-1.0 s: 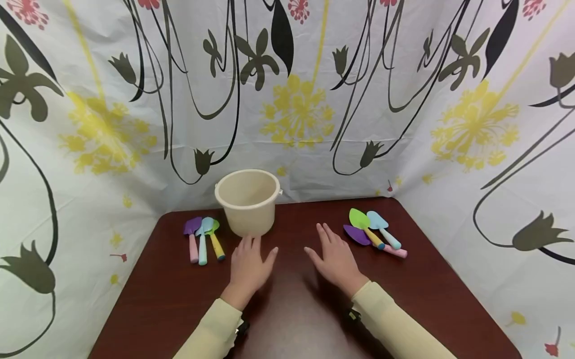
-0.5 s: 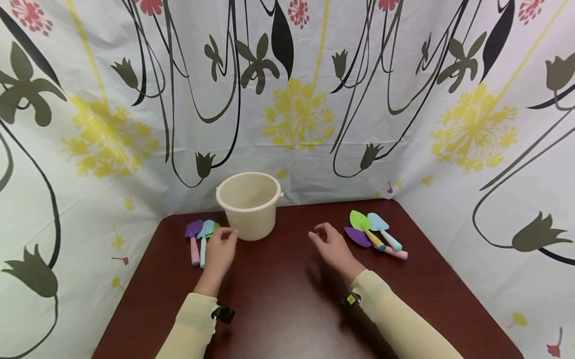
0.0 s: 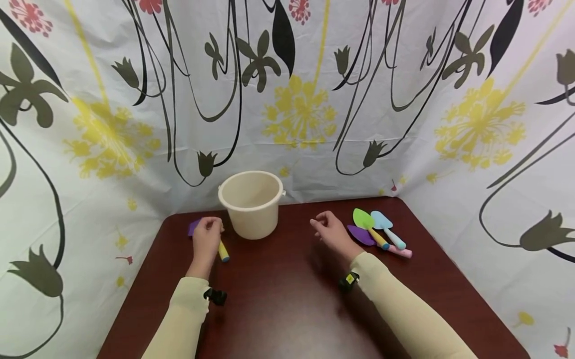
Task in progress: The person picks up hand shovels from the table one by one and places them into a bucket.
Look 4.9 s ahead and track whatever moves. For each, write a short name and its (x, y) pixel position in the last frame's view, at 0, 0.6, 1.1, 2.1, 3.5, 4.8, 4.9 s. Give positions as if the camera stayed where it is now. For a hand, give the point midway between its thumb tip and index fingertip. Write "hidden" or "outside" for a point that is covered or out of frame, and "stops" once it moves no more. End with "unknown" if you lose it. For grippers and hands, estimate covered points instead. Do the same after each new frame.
cream plastic bucket: (252, 204) (252, 204) (252, 204) (251, 204) (275, 212) (295, 238) (295, 239)
left hand: (225, 219) (219, 203) (220, 199) (225, 194) (248, 200) (264, 221) (264, 222)
right hand: (318, 220) (307, 195) (293, 182) (285, 183) (310, 193) (335, 220) (335, 221)

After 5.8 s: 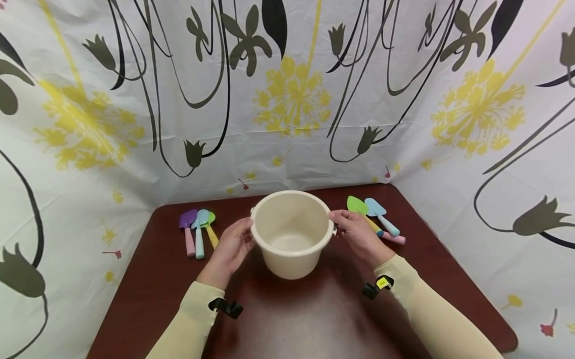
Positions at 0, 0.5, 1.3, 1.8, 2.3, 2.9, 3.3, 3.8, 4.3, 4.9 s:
right hand: (334, 215) (334, 214) (374, 215) (376, 224) (379, 227) (379, 224) (380, 221) (378, 218) (376, 212) (377, 206)

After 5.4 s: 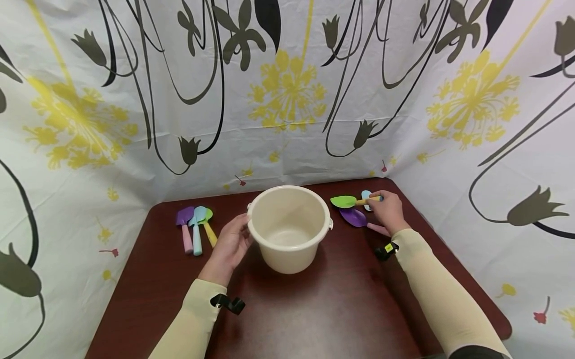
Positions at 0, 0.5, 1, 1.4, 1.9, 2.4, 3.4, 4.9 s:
green shovel with yellow handle: (357, 202) (356, 196) (351, 185) (345, 179) (337, 179) (323, 191) (300, 211) (286, 226)
right hand: (373, 198) (373, 192) (371, 181) (367, 176) (359, 175) (346, 185) (318, 203) (294, 218)

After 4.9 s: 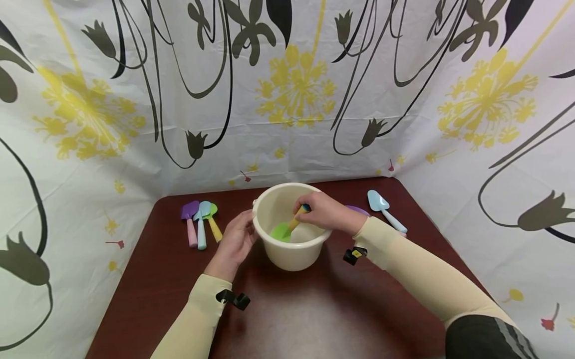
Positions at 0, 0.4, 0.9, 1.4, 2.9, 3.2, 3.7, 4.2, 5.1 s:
right hand: (301, 216) (299, 219) (302, 220) (310, 229) (313, 225) (308, 219) (314, 209) (339, 207) (371, 220)

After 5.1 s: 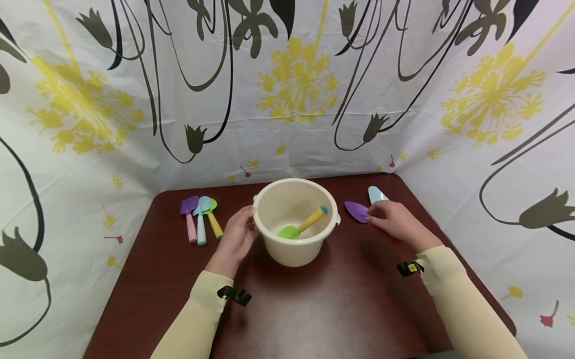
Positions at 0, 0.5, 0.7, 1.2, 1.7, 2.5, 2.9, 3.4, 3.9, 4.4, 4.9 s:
purple shovel with pink handle: (368, 218) (368, 218) (368, 218) (375, 220) (374, 220) (372, 218) (371, 217) (371, 216) (370, 214) (370, 206) (372, 199)
right hand: (373, 217) (385, 223) (390, 225) (393, 227) (392, 228) (388, 221) (387, 220) (388, 218) (388, 214) (387, 205) (386, 199)

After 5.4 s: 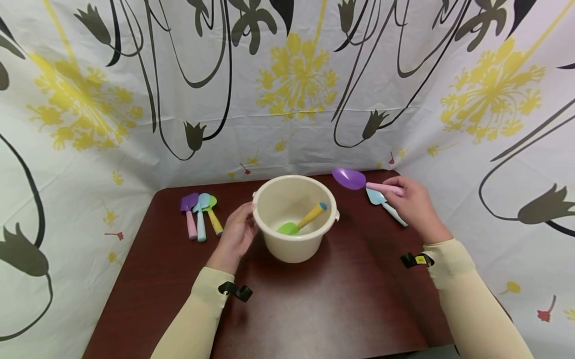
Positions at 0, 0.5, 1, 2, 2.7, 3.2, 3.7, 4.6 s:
purple shovel with pink handle: (367, 184) (360, 183) (349, 184) (336, 189) (327, 197) (319, 201) (308, 204) (297, 212)
right hand: (386, 189) (379, 187) (370, 188) (357, 189) (345, 196) (337, 199) (327, 201) (314, 208)

